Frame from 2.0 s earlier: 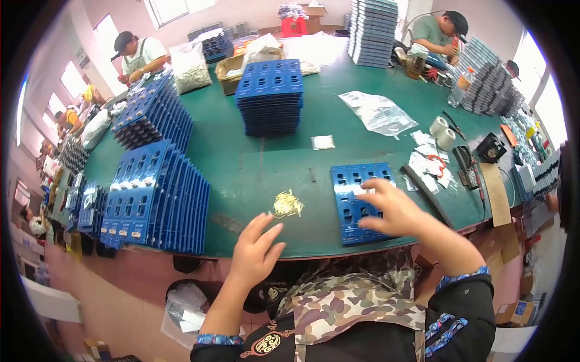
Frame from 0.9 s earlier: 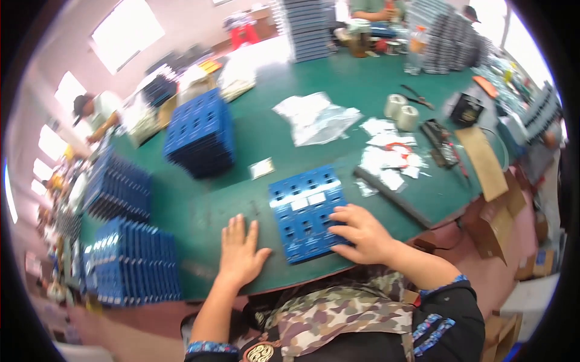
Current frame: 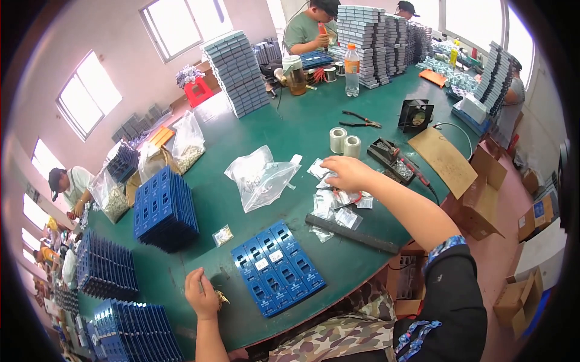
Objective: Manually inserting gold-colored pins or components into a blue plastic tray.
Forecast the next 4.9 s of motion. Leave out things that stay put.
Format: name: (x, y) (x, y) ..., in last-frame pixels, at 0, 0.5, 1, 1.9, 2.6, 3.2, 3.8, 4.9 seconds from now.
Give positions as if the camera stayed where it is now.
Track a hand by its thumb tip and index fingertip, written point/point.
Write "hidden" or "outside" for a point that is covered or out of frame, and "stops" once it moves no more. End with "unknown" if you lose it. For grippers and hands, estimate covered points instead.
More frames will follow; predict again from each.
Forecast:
large clear plastic bag: (260, 177) (260, 177) (260, 177) (260, 177) (260, 177) (260, 177) (260, 177) (258, 150)
small empty clear zip bag: (319, 168) (336, 171) (337, 151) hidden hidden hidden hidden hidden
right hand: (328, 183)/(322, 168) (342, 170)/(340, 164) (346, 151)/(344, 147) (334, 171)/(334, 165) (304, 164)/(302, 155) (330, 185)/(327, 184) (304, 198)/(294, 195) (241, 149)/(238, 142)

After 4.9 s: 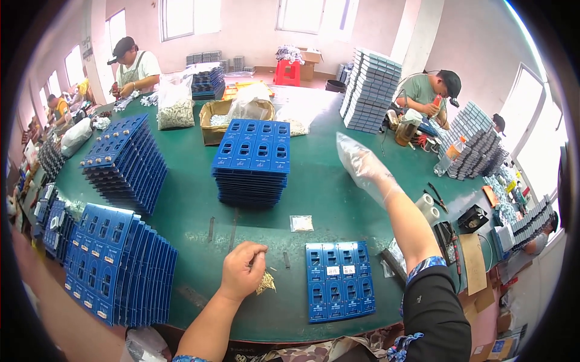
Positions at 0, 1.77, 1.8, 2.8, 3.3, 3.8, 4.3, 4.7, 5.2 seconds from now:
large clear plastic bag: (364, 168) (352, 191) stops
small clear zip bag for gold pins: hidden (372, 224) (372, 222) (302, 269) (307, 260) (300, 277) (301, 267) (304, 275) (317, 268)
left hand: (261, 254)/(265, 250) (244, 242)/(247, 237) (244, 243)/(248, 238) (303, 275)/(300, 273) (298, 265)/(303, 262) (284, 263)/(297, 260) (288, 267)/(292, 256) (305, 274)/(303, 266) (312, 277)/(311, 278)
right hand: (350, 157)/(349, 149) (381, 218)/(380, 210) (380, 217)/(379, 210) (314, 269)/(308, 269) (317, 262)/(315, 259) (317, 281)/(314, 275) (317, 276)/(320, 272) (318, 276)/(315, 279) (318, 285)/(321, 281)

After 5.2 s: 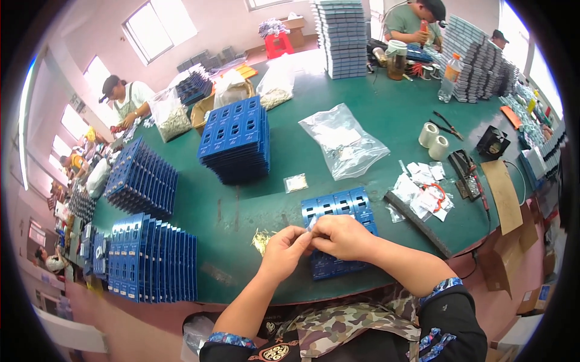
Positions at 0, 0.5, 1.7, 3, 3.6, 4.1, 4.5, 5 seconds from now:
small clear zip bag for gold pins: (312, 225) (310, 229) (317, 233) (312, 218) (286, 223) (284, 220) (294, 207) (322, 201)
left hand: (309, 235)/(311, 237) (308, 228)/(306, 235) (314, 231)/(311, 238) (279, 209)/(299, 209) (277, 213)/(296, 202) (279, 212)/(297, 205) (279, 210)/(298, 211) (280, 215)/(297, 218)
right hand: (314, 242)/(318, 238) (315, 239)/(318, 235) (324, 238)/(322, 240) (315, 211)/(309, 206) (292, 222)/(289, 210) (289, 218)/(296, 212) (293, 210)/(296, 208) (330, 200)/(324, 205)

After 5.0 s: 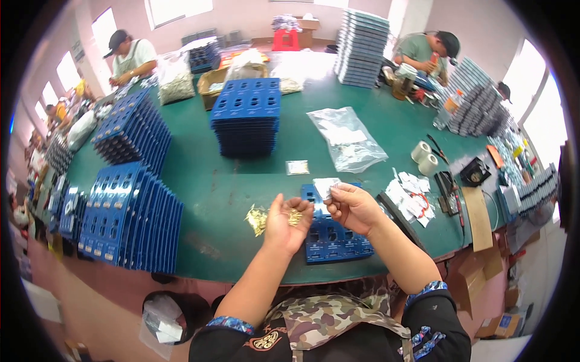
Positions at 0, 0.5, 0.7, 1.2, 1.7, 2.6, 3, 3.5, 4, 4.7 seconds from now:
small clear zip bag for gold pins: (326, 187) (411, 183) (413, 189) (401, 184) (413, 187) hidden hidden hidden hidden hidden
handful of gold pins: (295, 217) (282, 223) (284, 222) (287, 226) (285, 226) (289, 231) (286, 240) (290, 234) (295, 234) (302, 239)
left hand: (279, 195)/(296, 201) (268, 201)/(285, 207) (270, 200)/(288, 207) (274, 203)/(290, 211) (272, 205)/(288, 213) (274, 213)/(294, 214) (273, 223)/(298, 219) (281, 220)/(301, 216) (292, 217)/(303, 216) (301, 223)/(308, 225)
right hand: (336, 187)/(329, 191) (419, 187)/(409, 182) (423, 191)/(413, 187) (406, 197)/(403, 191) (422, 198)/(423, 195) (317, 228)/(314, 219) (295, 236)/(293, 231) (298, 225)/(299, 223) (303, 214)/(300, 213) (307, 219)/(309, 220)

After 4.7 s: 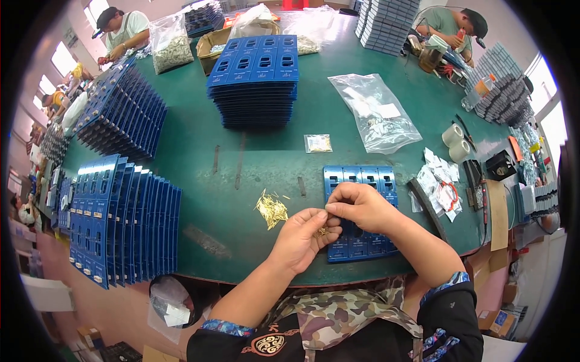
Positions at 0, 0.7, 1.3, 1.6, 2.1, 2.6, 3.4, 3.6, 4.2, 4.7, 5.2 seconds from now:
handful of gold pins: (323, 232) (323, 235) (317, 231) (316, 231) (317, 232) (317, 231) (317, 230) (319, 230) (313, 226) stops
single gold pin: (325, 209) (330, 215) (344, 208) (343, 186) (336, 190) (335, 192) hidden hidden hidden hidden hidden
single gold pin: hidden hidden hidden hidden hidden hidden hidden (324, 217) (342, 184) (335, 188) (335, 188)
left hand: (321, 212)/(329, 214) (324, 214)/(329, 218) (317, 211)/(323, 214) (317, 212)/(322, 215) (317, 212)/(323, 215) (317, 212)/(323, 215) (317, 210)/(322, 213) (318, 209)/(326, 214) (312, 211)/(319, 207) stops
right hand: (329, 207)/(331, 208) (336, 215)/(331, 203) (350, 206)/(347, 204) (349, 187)/(349, 187) (343, 190)/(345, 189) (342, 193)/(344, 192) (347, 201)/(343, 192) (334, 214)/(330, 202) (348, 187)/(347, 185) stops

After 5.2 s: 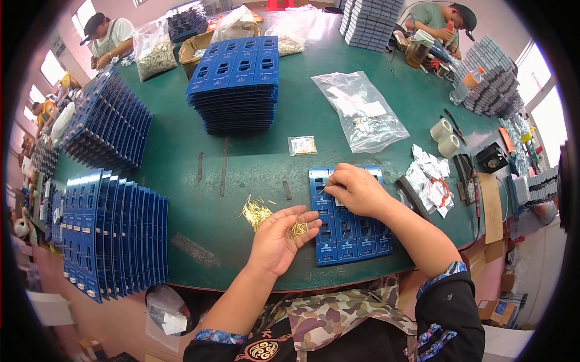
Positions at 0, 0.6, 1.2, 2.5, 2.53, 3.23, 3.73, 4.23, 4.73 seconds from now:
single gold pin: hidden hidden hidden (306, 210) (307, 210) (337, 179) (324, 181) stops
left hand: (295, 215)/(304, 208) (295, 213)/(303, 212) (293, 207)/(299, 213) (298, 198)/(308, 213) (299, 198)/(310, 213) (298, 208)/(304, 205) stops
right hand: (330, 189)/(332, 189) (329, 190)/(332, 190) (332, 194)/(332, 191) (318, 213)/(317, 204) (315, 217)/(314, 208) (342, 181)/(345, 179) (330, 182)/(333, 180) stops

